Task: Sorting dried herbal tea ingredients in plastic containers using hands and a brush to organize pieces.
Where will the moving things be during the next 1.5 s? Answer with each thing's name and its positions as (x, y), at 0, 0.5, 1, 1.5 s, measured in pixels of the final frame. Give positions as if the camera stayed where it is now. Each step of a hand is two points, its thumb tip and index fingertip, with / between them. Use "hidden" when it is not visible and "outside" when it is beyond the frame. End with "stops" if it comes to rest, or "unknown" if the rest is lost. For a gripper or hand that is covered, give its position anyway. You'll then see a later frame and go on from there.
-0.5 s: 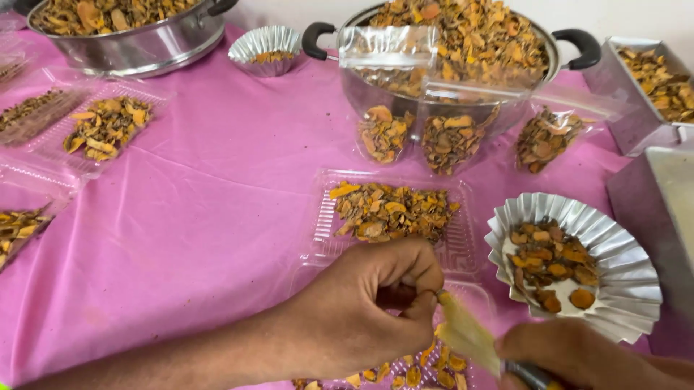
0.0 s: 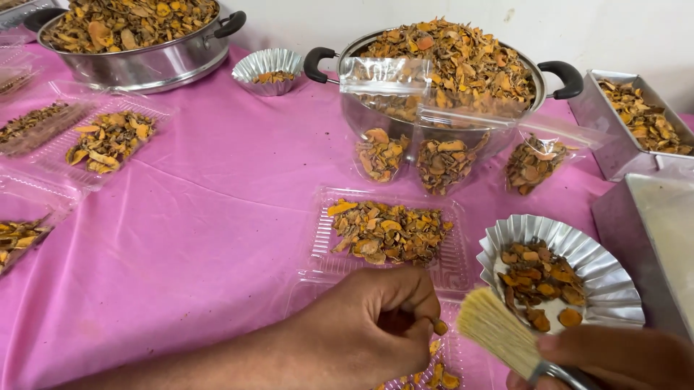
yellow-handled bristle brush: (528, 355) (492, 319) (466, 327) (484, 328)
small dried turmeric slice: (439, 326) (439, 337) (447, 355) (439, 344)
left hand: (419, 339)/(418, 338) (414, 347)/(422, 348) (434, 352)/(442, 355) (421, 372)/(418, 356)
right hand: (515, 347)/(529, 357) (498, 357)/(468, 328) (456, 351)/(451, 355) (488, 383)/(492, 335)

